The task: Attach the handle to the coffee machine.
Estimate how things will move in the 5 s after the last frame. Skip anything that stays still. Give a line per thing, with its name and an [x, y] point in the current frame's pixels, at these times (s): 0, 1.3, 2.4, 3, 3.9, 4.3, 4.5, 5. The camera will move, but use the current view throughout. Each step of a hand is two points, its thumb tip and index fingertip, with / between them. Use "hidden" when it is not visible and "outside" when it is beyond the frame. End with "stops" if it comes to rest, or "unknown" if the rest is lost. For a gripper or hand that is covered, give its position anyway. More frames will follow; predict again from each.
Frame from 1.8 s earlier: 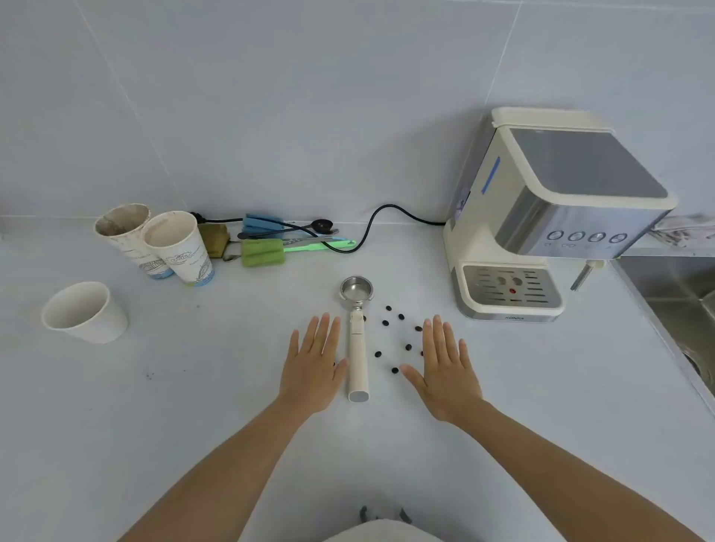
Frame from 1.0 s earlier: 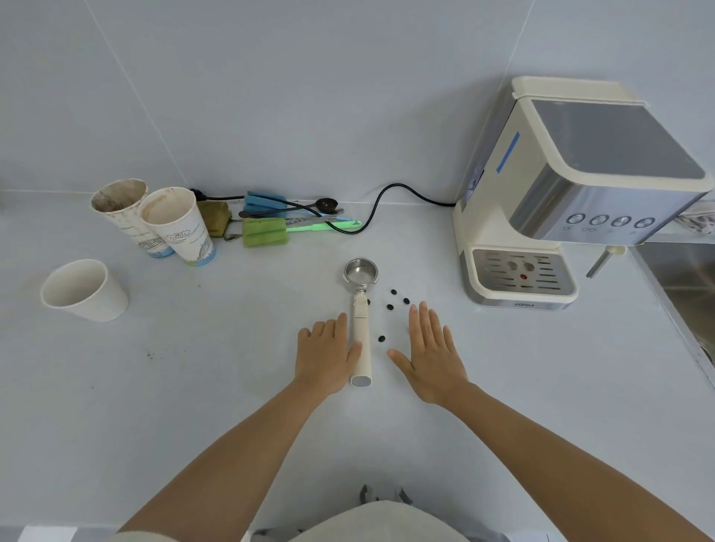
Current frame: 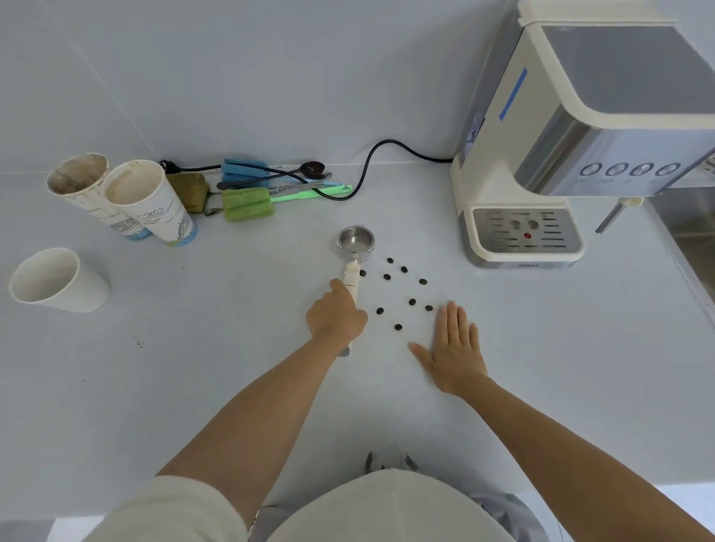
cream-handled portafilter: [351, 288] [449, 255] [504, 217] [506, 212] [543, 218] [554, 226] [559, 227] [566, 227]
left hand: [350, 311]/[336, 293] [416, 270]/[430, 247] [492, 236]/[493, 220] [494, 227]/[497, 212] [542, 244]/[542, 217] [560, 255]/[558, 237] [563, 255]/[558, 239] [568, 253]/[558, 237]
right hand: [413, 341]/[446, 307] [642, 130]/[688, 70] [674, 87]/[636, 74] [667, 87]/[637, 76] [670, 91]/[637, 71] [665, 89]/[624, 75] [666, 81]/[633, 84] [671, 78]/[636, 89]

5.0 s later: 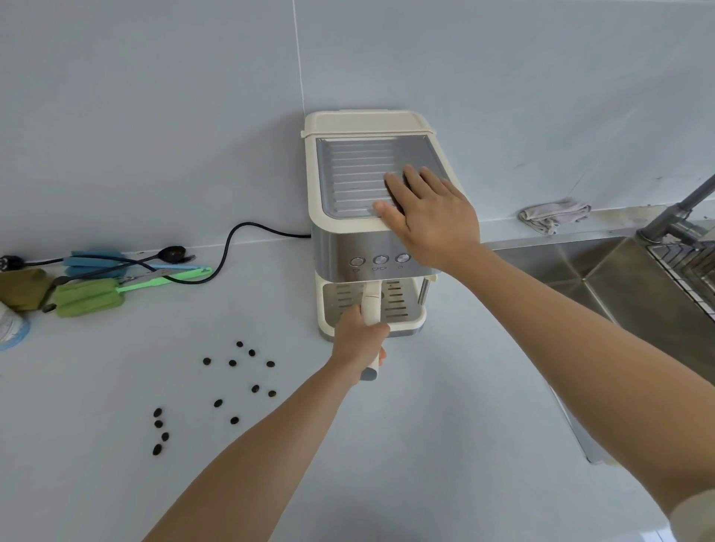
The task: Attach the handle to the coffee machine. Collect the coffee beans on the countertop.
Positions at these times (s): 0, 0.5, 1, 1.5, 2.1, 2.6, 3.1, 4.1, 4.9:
bunch of dark coffee beans: [218, 393] [218, 393] [218, 393] [218, 393] [218, 393] [218, 393] [182, 394] [176, 393] [178, 439]
left hand: [378, 330]/[377, 313] [389, 316]/[370, 307] [309, 323]/[283, 285] [153, 389]/[118, 336] [153, 444]/[125, 395] [177, 423]/[147, 388] [215, 400]/[198, 358] [201, 373]/[212, 339] [196, 448]/[197, 434]
right hand: [378, 190]/[393, 188] [383, 199]/[391, 179] [355, 238]/[371, 184] [219, 360]/[254, 272] [223, 410]/[256, 356] [258, 397]/[290, 349] [207, 402]/[240, 355] [203, 376]/[215, 341] [211, 438]/[216, 395]

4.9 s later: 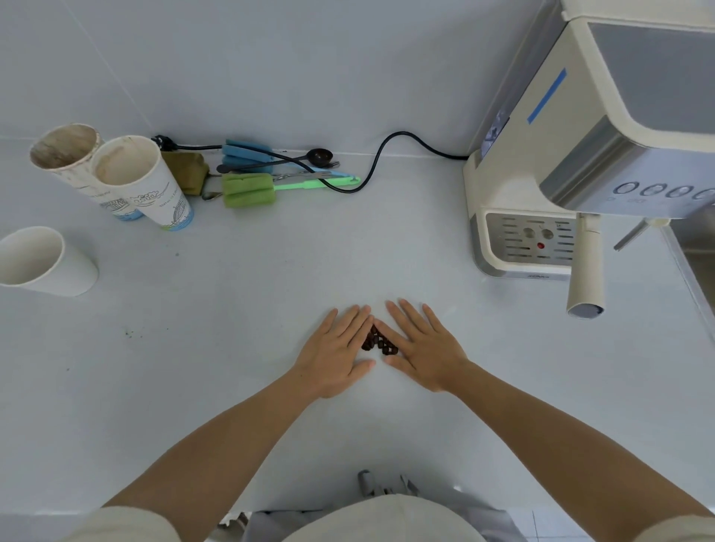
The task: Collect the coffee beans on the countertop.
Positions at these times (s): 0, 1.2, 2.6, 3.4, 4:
bunch of dark coffee beans: [379, 341] [381, 354] [359, 396] [327, 415] [337, 422]
left hand: [373, 351]/[352, 338] [306, 360]/[340, 368] [361, 372]/[382, 366] [332, 383]/[365, 388] [342, 388]/[374, 396]
right hand: [384, 344]/[382, 306] [364, 332]/[372, 342] [348, 361]/[360, 384] [390, 365]/[404, 350] [388, 332]/[402, 363]

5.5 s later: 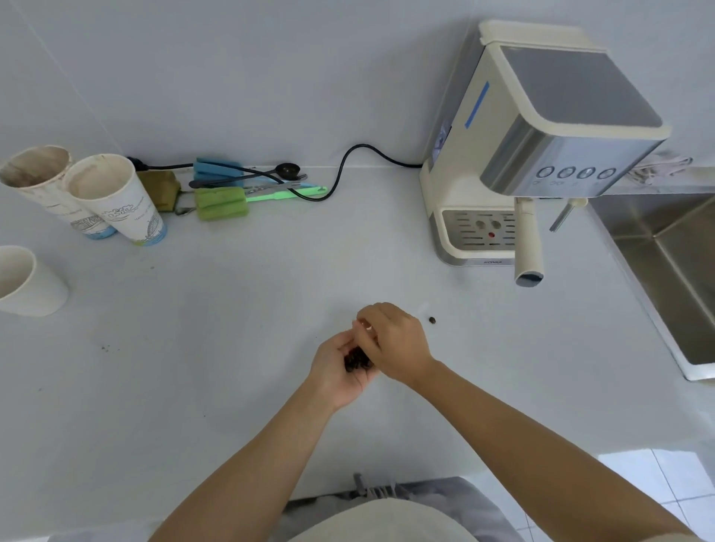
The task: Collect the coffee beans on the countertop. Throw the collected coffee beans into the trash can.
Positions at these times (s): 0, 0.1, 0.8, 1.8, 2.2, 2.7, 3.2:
bunch of dark coffee beans: [357, 359] [361, 355] [369, 355] [247, 409] outside outside [257, 536]
left hand: [361, 338]/[378, 335] [360, 331]/[387, 332] [368, 333]/[396, 339] [230, 387]/[257, 365] outside outside [245, 537]/[247, 529]
right hand: [359, 319]/[362, 329] [385, 302]/[383, 299] [436, 324]/[431, 327] [264, 392]/[233, 394] outside outside [245, 533]/outside

